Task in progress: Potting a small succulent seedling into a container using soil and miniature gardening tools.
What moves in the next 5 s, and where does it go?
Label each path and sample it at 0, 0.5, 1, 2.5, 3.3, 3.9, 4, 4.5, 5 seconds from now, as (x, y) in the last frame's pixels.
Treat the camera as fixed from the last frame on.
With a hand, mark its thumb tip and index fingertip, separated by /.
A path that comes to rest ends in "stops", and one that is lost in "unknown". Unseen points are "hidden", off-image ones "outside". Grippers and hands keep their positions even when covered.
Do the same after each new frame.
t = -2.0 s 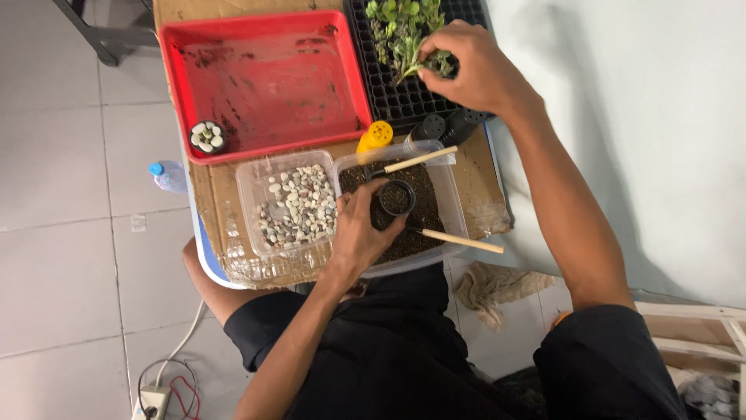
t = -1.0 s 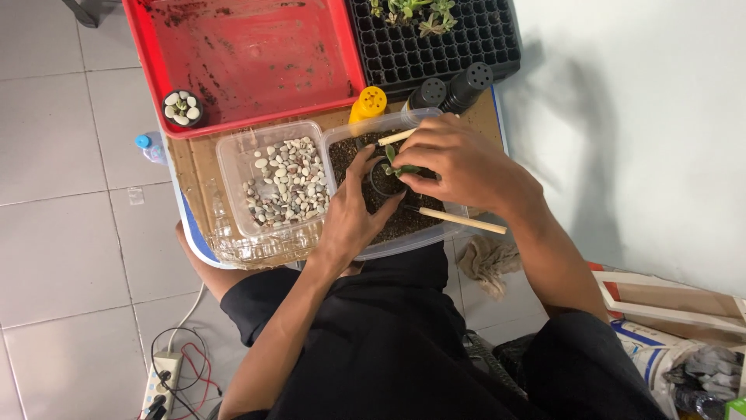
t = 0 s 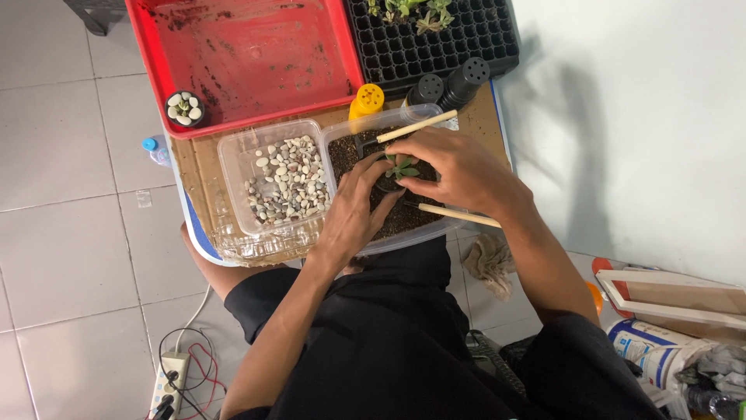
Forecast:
green succulent seedling: (401, 168) (396, 165) (395, 163) (381, 141) (390, 148) (390, 148) (392, 149) stops
small black plastic pot: (392, 178) (392, 178) (389, 177) (380, 153) (385, 160) (386, 161) (387, 162) (390, 164) (392, 166)
mini shovel with wooden handle: (444, 211) (444, 211) (444, 211) (468, 174) (486, 165) (477, 176) (474, 176) stops
left hand: (396, 192)/(392, 161) (398, 191)/(400, 160) (397, 190)/(391, 159) (391, 169)/(376, 136) (388, 173)/(383, 142) (386, 175)/(384, 144) (386, 176)/(385, 146) (379, 181)/(386, 148) (381, 182)/(390, 148)
right hand: (402, 178)/(388, 157) (408, 175)/(390, 152) (442, 176)/(441, 160) (464, 180)/(443, 180) (478, 169)/(458, 162) (469, 180)/(448, 169) stops

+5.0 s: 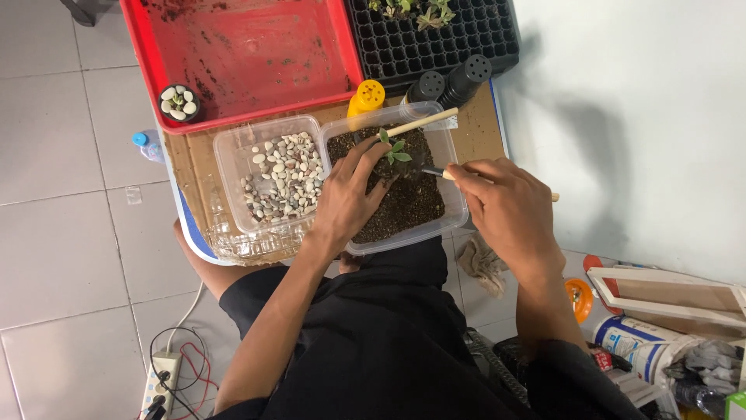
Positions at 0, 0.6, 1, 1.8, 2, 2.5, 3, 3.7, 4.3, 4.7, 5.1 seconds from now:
green succulent seedling: (395, 150) (395, 153) (394, 151) (393, 149) (393, 150) (392, 151) (391, 151) (382, 149) (390, 155) (390, 165) (387, 185)
small black plastic pot: (390, 165) (391, 166) (389, 164) (387, 163) (387, 164) (387, 165) (387, 165) (380, 160) (386, 164) (384, 170) (385, 185)
mini shovel with wooden handle: (470, 178) (476, 180) (477, 179) (468, 184) (467, 185) (463, 189) (461, 194) (446, 208) (433, 217) (443, 195) (432, 208)
left hand: (379, 180)/(389, 146) (382, 181)/(391, 149) (387, 180)/(388, 147) (386, 180)/(387, 147) (383, 179)/(387, 147) (386, 179)/(387, 148) (383, 181)/(385, 148) (390, 177)/(379, 140) (387, 182)/(371, 139) (385, 189)/(378, 139) (381, 210)/(390, 157)
right hand: (467, 181)/(446, 171) (465, 182)/(448, 172) (471, 182)/(454, 172) (457, 186)/(447, 178) (457, 187)/(448, 178) (455, 190)/(446, 182) (454, 194)/(443, 187) (443, 211)/(433, 203) (418, 219)/(414, 211) (429, 204)/(422, 202) (411, 202)/(408, 183)

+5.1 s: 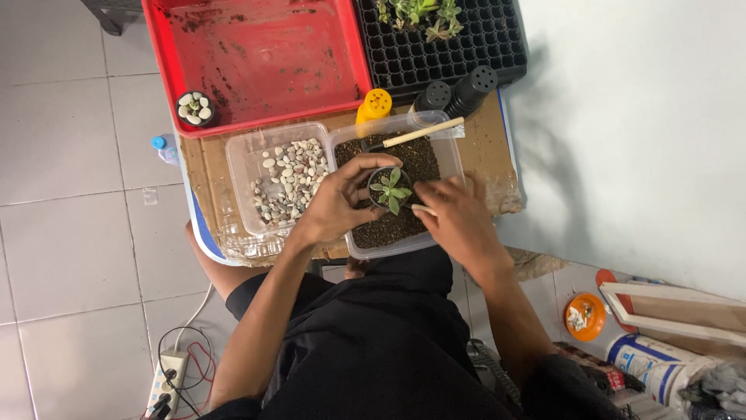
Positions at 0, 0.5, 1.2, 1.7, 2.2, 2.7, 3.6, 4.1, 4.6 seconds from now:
green succulent seedling: (390, 189) (398, 188) (431, 170) (419, 161) (408, 175) (384, 151) (388, 143) (385, 148) (399, 159)
small black plastic pot: (389, 189) (398, 188) (431, 173) (418, 172) (413, 171) (387, 156) (385, 156) (386, 157) (393, 170)
mini shovel with wooden handle: (436, 213) (436, 209) (436, 209) (436, 209) (436, 209) (434, 211) (458, 189) (466, 193) (492, 162)
left hand: (384, 214)/(394, 163) (397, 212)/(410, 157) (380, 184)/(403, 173) (400, 199)/(397, 144) (418, 195)/(411, 165) (396, 175)/(386, 141) (395, 173)/(383, 140) (391, 174)/(380, 143) (397, 187)/(398, 155)
right hand: (415, 207)/(413, 188) (398, 201)/(403, 162) (424, 191)/(441, 156) (410, 189)/(430, 156) (404, 185)/(428, 154) (411, 212)/(417, 201) (451, 202)/(435, 202) (449, 199)/(436, 197) (470, 167)/(461, 163)

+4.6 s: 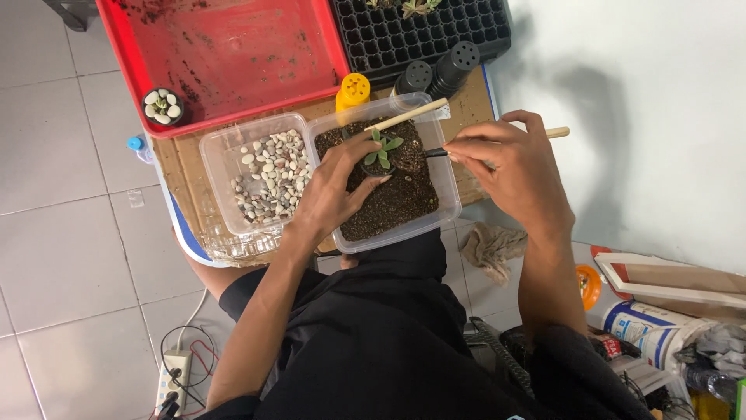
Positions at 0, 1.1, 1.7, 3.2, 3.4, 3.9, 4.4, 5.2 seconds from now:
green succulent seedling: (382, 148) (388, 156) (392, 169) (392, 173) (391, 173) (386, 165) (381, 155) (377, 148)
small black plastic pot: (377, 161) (381, 168) (383, 177) (383, 178) (383, 178) (379, 173) (376, 166) (374, 159)
mini shovel with wooden handle: (478, 147) (485, 151) (484, 151) (483, 137) (480, 140) (479, 156) (475, 161) (466, 171)
left hand: (382, 178)/(380, 145) (382, 185)/(385, 151) (380, 191)/(391, 166) (378, 197)/(393, 171) (381, 197)/(394, 171) (380, 191)/(389, 162) (378, 185)/(378, 153) (380, 176)/(375, 145)
right hand: (455, 153)/(446, 150) (464, 157)/(453, 163) (459, 156)/(451, 163) (455, 141)/(450, 149) (451, 145)/(445, 152) (456, 159)/(448, 161) (453, 164)/(443, 164) (446, 172)/(432, 170)

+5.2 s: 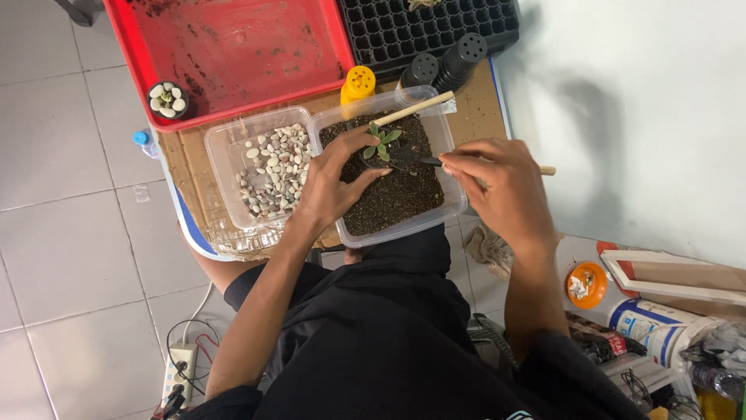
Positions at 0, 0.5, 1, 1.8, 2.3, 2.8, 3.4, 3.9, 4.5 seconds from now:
mini shovel with wooden handle: (471, 165) (459, 171) (451, 178) (455, 185) (461, 190) (462, 180) (468, 183) (453, 182) (458, 181)
left hand: (384, 170)/(379, 138) (379, 166)/(374, 136) (380, 165)/(373, 134) (384, 170)/(355, 114) (395, 159)/(369, 123) (395, 163)/(382, 123) (393, 160)/(378, 122) (389, 163)/(380, 125) (399, 170)/(387, 122)
right hand: (450, 166)/(437, 164) (442, 172)/(427, 164) (436, 177)/(421, 166) (437, 183)/(427, 172) (451, 187)/(441, 176) (446, 176)/(436, 167) (453, 179)/(440, 171) (437, 179)/(425, 170) (439, 178)/(430, 170)

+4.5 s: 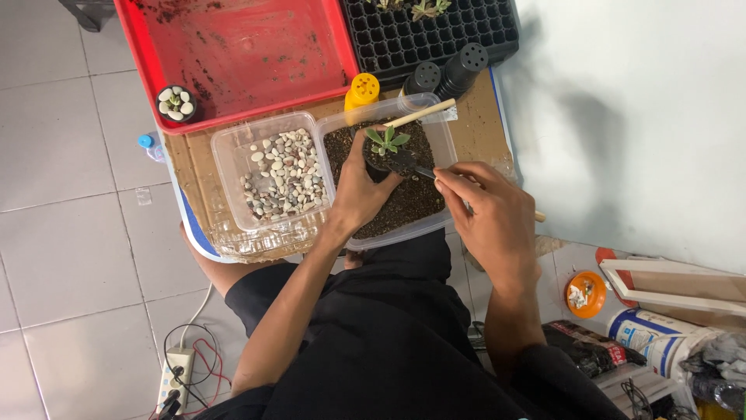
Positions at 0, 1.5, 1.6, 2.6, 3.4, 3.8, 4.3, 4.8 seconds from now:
green succulent seedling: (387, 141) (359, 122) (362, 126) (374, 137) (377, 138) (395, 145) (384, 134) (386, 144)
small black plastic pot: (384, 159) (360, 141) (361, 142) (370, 151) (370, 152) (383, 158) (375, 151) (380, 154)
mini shovel with wooden handle: (460, 186) (451, 174) (434, 177) (475, 157) (473, 152) (489, 155) (462, 190) (460, 192)
left hand: (402, 174)/(391, 128) (386, 150)/(360, 113) (385, 150)/(359, 114) (393, 164)/(360, 129) (390, 167)/(362, 130) (399, 177)/(383, 132) (384, 172)/(380, 118) (397, 171)/(379, 129)
right hand: (441, 182)/(433, 174) (436, 180)/(424, 186) (421, 184)/(410, 188) (455, 157)/(443, 156) (453, 153)/(439, 152) (472, 154)/(456, 154) (442, 196)/(433, 206) (442, 195)/(434, 196)

